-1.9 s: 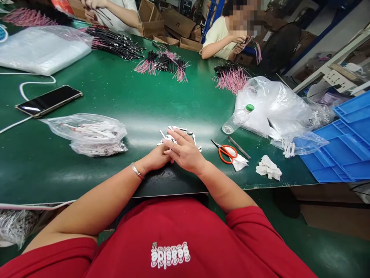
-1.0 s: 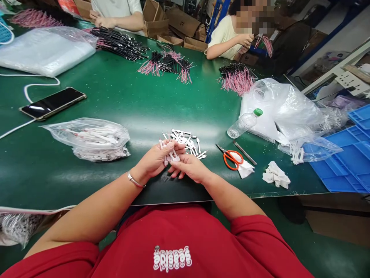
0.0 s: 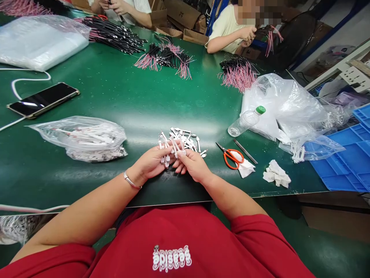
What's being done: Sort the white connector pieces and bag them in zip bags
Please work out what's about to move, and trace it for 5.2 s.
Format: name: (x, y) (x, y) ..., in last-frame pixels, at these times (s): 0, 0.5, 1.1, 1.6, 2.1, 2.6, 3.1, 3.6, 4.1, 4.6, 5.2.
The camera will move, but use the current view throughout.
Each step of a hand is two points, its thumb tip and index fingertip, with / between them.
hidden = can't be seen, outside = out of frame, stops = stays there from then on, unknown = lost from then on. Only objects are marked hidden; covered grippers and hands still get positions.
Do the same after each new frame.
bunch of white connector pieces: (169, 150) (171, 152) (168, 156) (167, 153) (169, 154) (181, 169) (174, 161) (172, 162) (172, 163) (171, 164) (158, 150)
left hand: (176, 148)/(181, 142) (177, 153)/(184, 147) (171, 144)/(174, 145) (167, 140)/(172, 144) (171, 141)/(176, 146) (187, 184)/(194, 159) (167, 136)/(171, 147) (174, 149)/(173, 147) (176, 152)/(176, 148) (174, 147)/(174, 150) (105, 155)/(111, 157)
right hand: (175, 152)/(176, 159) (174, 154)/(175, 162) (165, 166)/(171, 167) (165, 166)/(170, 169) (165, 165)/(171, 173) (180, 150)/(166, 171) (170, 173)/(165, 175) (168, 173)/(164, 171) (168, 173)/(164, 172) (167, 175)/(164, 173) (147, 163)/(157, 164)

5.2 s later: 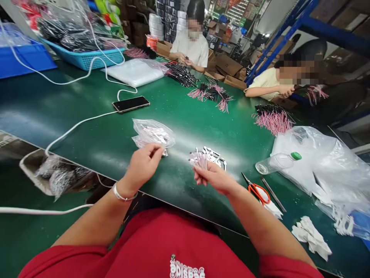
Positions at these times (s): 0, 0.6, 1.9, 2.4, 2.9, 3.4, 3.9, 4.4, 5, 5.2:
bunch of white connector pieces: (199, 161) (138, 131) hidden hidden hidden hidden hidden hidden hidden hidden
loose pile of white connector pieces: (213, 158) (213, 158) (213, 158) (208, 162) (212, 164) (227, 168) stops
left hand: (166, 151)/(165, 154) (134, 140)/(149, 146) (165, 134)/(164, 134) (199, 171)/(210, 153) (204, 161)/(202, 162) (213, 170)/(208, 169) (211, 171)/(207, 166) (206, 166)/(202, 165) (210, 160)/(208, 170) (203, 160)/(205, 166)
right hand: (191, 168)/(193, 172) (129, 147)/(138, 152) (164, 163)/(157, 155) (209, 161)/(211, 152) (209, 170)/(212, 161) (207, 169)/(203, 169) (212, 174)/(205, 175) (219, 181)/(211, 172) (212, 161)/(209, 161) (220, 163)/(217, 161)

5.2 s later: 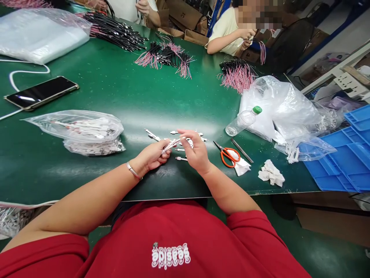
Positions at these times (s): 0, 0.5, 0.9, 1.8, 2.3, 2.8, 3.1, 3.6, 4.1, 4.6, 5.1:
bunch of white connector pieces: (171, 145) (168, 152) (170, 147) (178, 143) (173, 149) (176, 147) (173, 148) (170, 150) (165, 146) stops
left hand: (170, 140)/(173, 146) (171, 145)/(174, 150) (173, 136)/(171, 145) (167, 137)/(181, 142) (182, 152)/(185, 149) (178, 142)/(177, 149) (181, 145)/(177, 150) (180, 144)/(185, 148) (166, 137)/(172, 136) (169, 136)/(175, 135) (169, 136)/(177, 135)
right hand: (183, 140)/(181, 137) (172, 149)/(167, 142) (174, 146)/(169, 130) (174, 140)/(168, 140) (163, 157)/(165, 167) (167, 154)/(164, 152) (164, 156)/(164, 155) (164, 163)/(163, 163) (173, 146)/(174, 153) (169, 149)/(170, 152) (164, 154)/(167, 156)

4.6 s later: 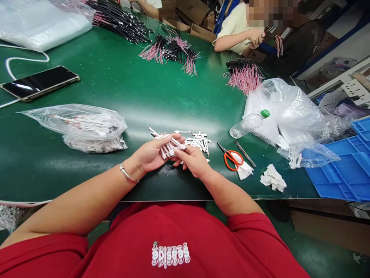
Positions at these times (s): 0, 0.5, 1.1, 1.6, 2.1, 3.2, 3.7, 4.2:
bunch of white connector pieces: (171, 148) (171, 148) (171, 147) (177, 166) hidden (176, 151) (168, 151) (158, 152)
left hand: (173, 137)/(180, 136) (174, 136)/(182, 136) (172, 135)/(181, 136) (187, 183)/(197, 152) (189, 192)/(200, 151) (175, 138)/(183, 140) (176, 166)/(182, 159) (158, 159)/(166, 159)
right hand: (173, 150)/(173, 153) (168, 155)/(171, 157) (175, 156)/(170, 177) (179, 158)/(167, 160) (174, 169)/(170, 167) (173, 159)/(171, 164) (169, 166)/(181, 176) (150, 159)/(148, 153)

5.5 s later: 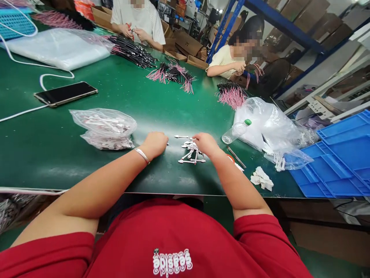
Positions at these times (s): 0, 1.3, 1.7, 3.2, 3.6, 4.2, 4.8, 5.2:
bunch of white connector pieces: hidden (153, 144) (160, 145) (171, 146) (172, 142) (173, 139) (177, 139) (177, 150)
left hand: (164, 141)/(163, 145) (155, 143)/(151, 144) (163, 145)/(160, 145) (177, 145)/(168, 145) (167, 145)/(166, 145) (172, 142)/(173, 145) (177, 142)/(176, 146) (178, 146)/(184, 147)
right hand: (193, 140)/(192, 140) (165, 141)/(162, 139) (163, 147)/(161, 145) unknown

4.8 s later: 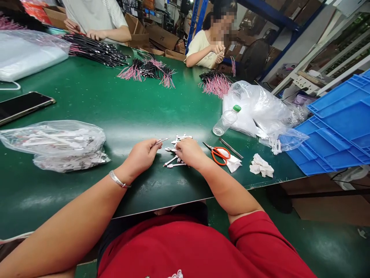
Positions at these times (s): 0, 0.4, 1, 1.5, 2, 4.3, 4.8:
clear zip bag of white connectors: (57, 138) (57, 138) (57, 138) (57, 138) (57, 138) (47, 146) (53, 143)
bunch of white connector pieces: (161, 141) (162, 154) (155, 146) (155, 146) (160, 147) hidden hidden
left hand: (161, 144)/(162, 149) (163, 149)/(169, 149) (159, 146)/(162, 146) (162, 146)/(164, 147) (168, 147)/(170, 150) (33, 132)/(39, 136) (28, 116)/(19, 101)
right hand: (177, 150)/(177, 151) (166, 158)/(158, 156) (188, 140)/(187, 143) (181, 140)/(181, 140) (169, 143)/(175, 149) (51, 142)/(55, 151) (67, 121)/(73, 122)

